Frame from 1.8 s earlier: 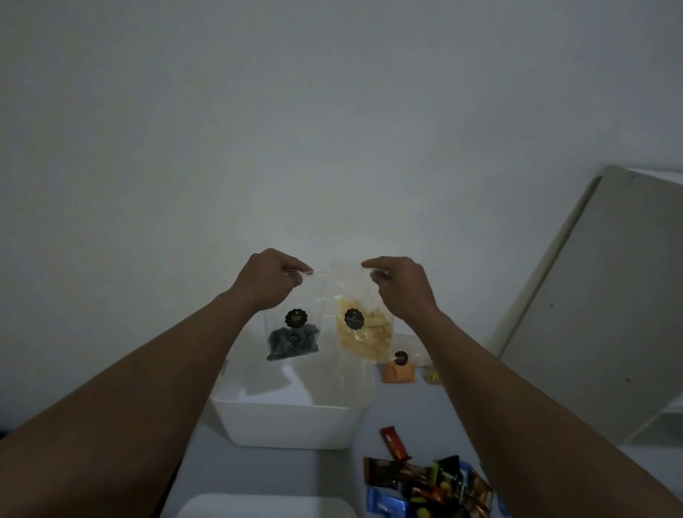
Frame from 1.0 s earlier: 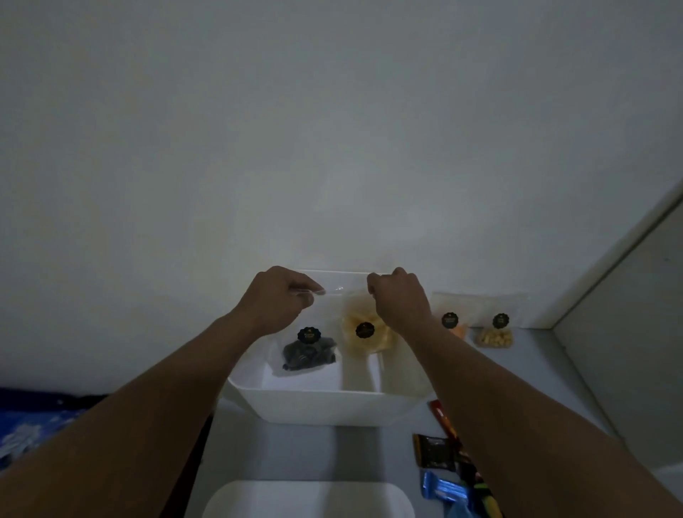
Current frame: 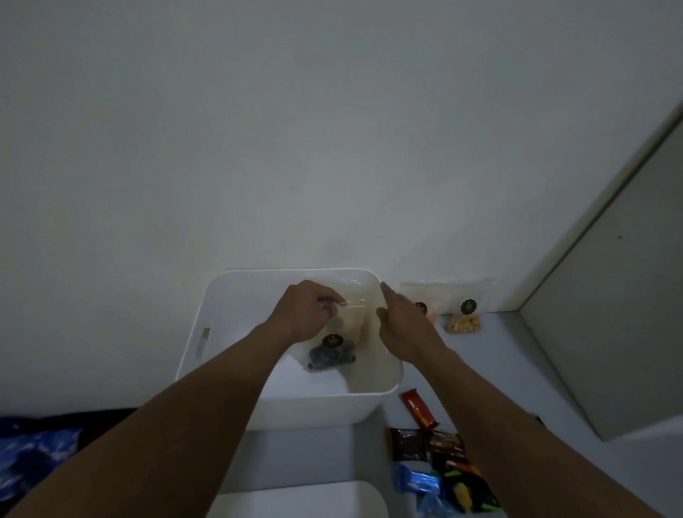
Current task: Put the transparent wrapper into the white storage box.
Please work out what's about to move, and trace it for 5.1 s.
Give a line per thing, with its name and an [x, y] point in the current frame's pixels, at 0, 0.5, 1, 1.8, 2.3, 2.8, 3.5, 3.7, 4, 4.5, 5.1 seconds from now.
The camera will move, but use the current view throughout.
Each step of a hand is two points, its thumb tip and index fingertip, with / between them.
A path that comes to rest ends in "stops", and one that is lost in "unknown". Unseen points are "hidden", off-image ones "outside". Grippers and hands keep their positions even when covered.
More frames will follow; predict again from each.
clear pouch of dark snacks: [332, 344] [344, 342] [344, 343] [348, 343] [351, 343] [351, 343] [351, 343] [351, 343] [351, 343] [351, 343] hidden
clear pouch of orange snacks: [424, 305] [424, 305] [424, 305] [424, 305] [424, 305] [435, 313] [471, 318] [482, 308] [438, 294] [309, 300] [257, 327]
clear pouch of nuts: [466, 309] [466, 309] [466, 309] [466, 309] [466, 309] [469, 311] [512, 306] [529, 302] [509, 287] [383, 304] [336, 358]
left hand: [334, 309]/[347, 305] [349, 300]/[345, 298] [350, 300]/[340, 286] [420, 316]/[404, 296] [459, 315]/[435, 306] [427, 307]/[407, 295] [468, 285]/[466, 289] [471, 274]/[477, 269] [434, 246]/[439, 239] [301, 240]/[320, 237] [265, 281]/[280, 280]
right hand: [379, 311]/[381, 282] [385, 323]/[392, 288] [383, 329]/[392, 288] [444, 318]/[445, 298] [501, 319]/[506, 309] [483, 302]/[486, 305] [530, 282]/[512, 274] [544, 270]/[530, 271] [544, 252]/[508, 229] [407, 258]/[385, 243] [341, 332]/[340, 324]

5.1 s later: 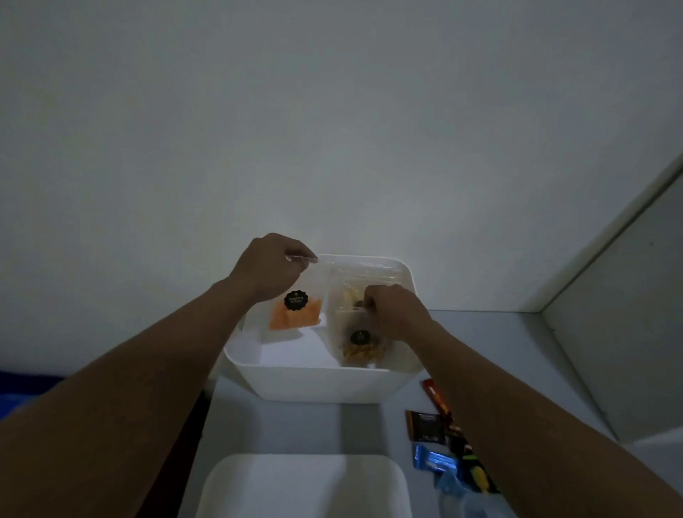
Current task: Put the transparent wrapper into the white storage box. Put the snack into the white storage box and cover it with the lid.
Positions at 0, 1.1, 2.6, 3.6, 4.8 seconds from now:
clear pouch of orange snacks: [296, 301] [362, 353] hidden hidden hidden
clear tub of blue packets: [475, 507] [475, 507] [475, 507] outside outside
left hand: [305, 259]/[317, 260] [369, 321]/[375, 317] [466, 395]/[438, 362] outside outside
right hand: [368, 314]/[367, 307] [407, 309]/[415, 274] [510, 401]/[508, 381] outside outside

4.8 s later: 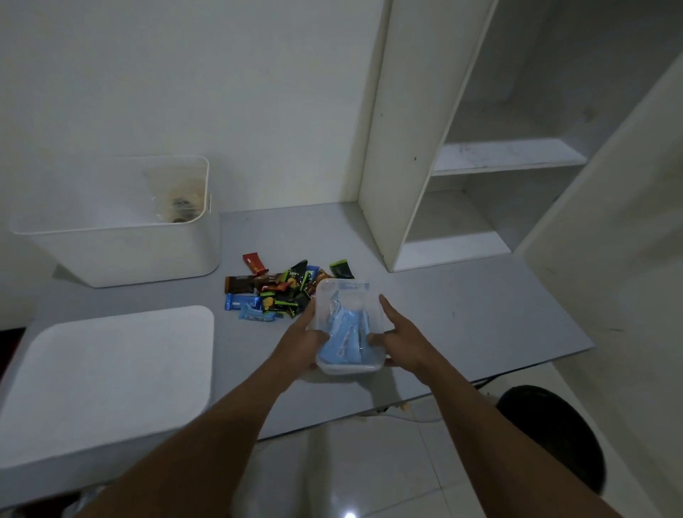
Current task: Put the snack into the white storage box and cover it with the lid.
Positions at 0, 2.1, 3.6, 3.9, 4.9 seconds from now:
clear tub of blue packets: [349, 326] [119, 227] stops
clear tub of red and blue packets: [350, 347] [139, 251] hidden hidden hidden
handful of red and brown snack packets: [267, 286] hidden [266, 286] [267, 291] [173, 156]
handful of black, green and blue snack packets: [300, 278] hidden [295, 268] [301, 272] [212, 156]
left hand: [329, 336]/[328, 297] [78, 209]/[75, 193] [265, 272]/[261, 259] [281, 281]/[272, 268] [158, 139]/[158, 152]
right hand: [365, 337]/[380, 294] [115, 221]/[133, 189] [289, 268]/[298, 245] [291, 269]/[297, 262] [214, 164]/[220, 166]

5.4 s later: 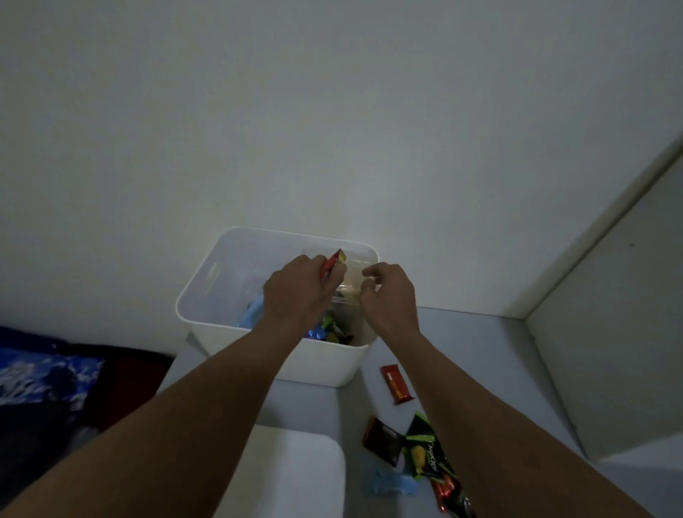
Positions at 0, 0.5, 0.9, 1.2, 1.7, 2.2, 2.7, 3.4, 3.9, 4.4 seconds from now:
handful of dark and light blue snack packets: [395, 451] [395, 451] [416, 448] [416, 447] [422, 417] [333, 294] hidden hidden hidden hidden
handful of black and green snack packets: [472, 444] [472, 444] [468, 435] [464, 441] [482, 396] [366, 293] [335, 332] hidden hidden hidden
handful of black, brown and red snack packets: hidden hidden hidden hidden [432, 459] [432, 459] [432, 459] [432, 459] [443, 456] [440, 438]
blue snack bars: [555, 482] [555, 482] [555, 482] [555, 482] [555, 482] [555, 482] [555, 482] [555, 482] [493, 472] [477, 420]
left hand: [341, 261]/[328, 276] [361, 333]/[353, 327] [435, 455]/[415, 413] [436, 467]/[421, 437] [440, 424]/[428, 412] [328, 260]/[316, 257] [345, 272]/[333, 267] [415, 422]/[406, 403] [460, 472]/[439, 444] [441, 434]/[432, 428]
right hand: [369, 282]/[365, 271] [382, 306]/[383, 294] [445, 416]/[456, 389] [452, 427]/[457, 422] [469, 394]/[477, 400] [358, 280]/[364, 287] [374, 300]/[374, 302] [453, 409]/[460, 391] [483, 471]/[490, 464] [469, 421]/[481, 428]

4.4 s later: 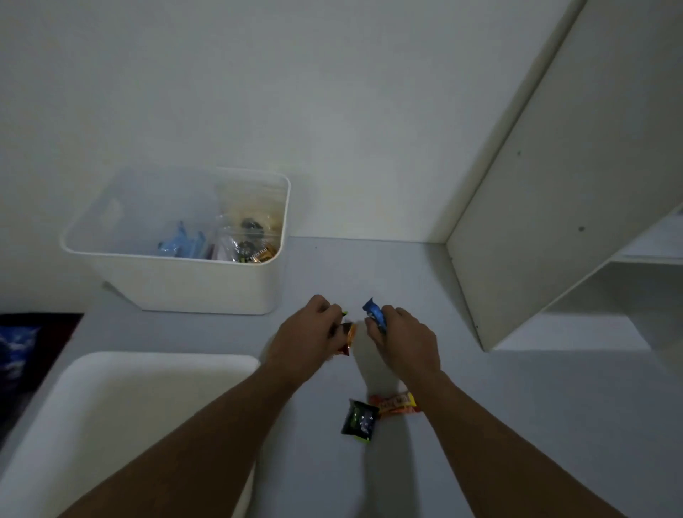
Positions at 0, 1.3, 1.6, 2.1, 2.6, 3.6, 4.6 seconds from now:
white box lid: [128, 433] [128, 433] [128, 433] [128, 433] [128, 433] [128, 433] [91, 459]
red snack bar: [317, 304] [317, 304] [317, 304] [322, 331] [301, 284] hidden hidden
handful of black, brown and red snack packets: [344, 334] hidden [238, 245] [238, 245] [238, 245] hidden hidden
black and orange snack packets: [377, 413] [377, 413] [377, 413] [367, 406] [334, 313] hidden hidden
left hand: [341, 329]/[333, 326] [244, 214]/[240, 222] [322, 310]/[314, 304] [325, 360]/[326, 352] [287, 301]/[298, 288] [203, 237]/[191, 235] [44, 470]/[9, 438]
right hand: [370, 318]/[383, 324] [278, 216]/[292, 209] [332, 305]/[356, 291] [356, 395]/[369, 393] [333, 285]/[347, 299] [251, 225]/[270, 228] [193, 461]/[239, 428]

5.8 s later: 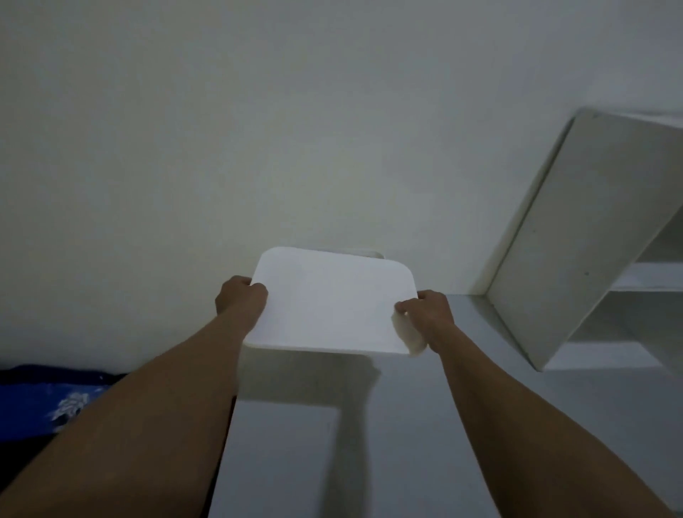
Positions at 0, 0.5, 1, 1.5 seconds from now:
white box lid: [333, 301] [336, 261] stops
left hand: [260, 290]/[256, 284] [280, 262]/[278, 263] [295, 269]/[270, 263] [325, 271]/[310, 256]
right hand: [398, 306]/[402, 304] [380, 273]/[389, 275] [376, 274]/[387, 272] [360, 275]/[372, 262]

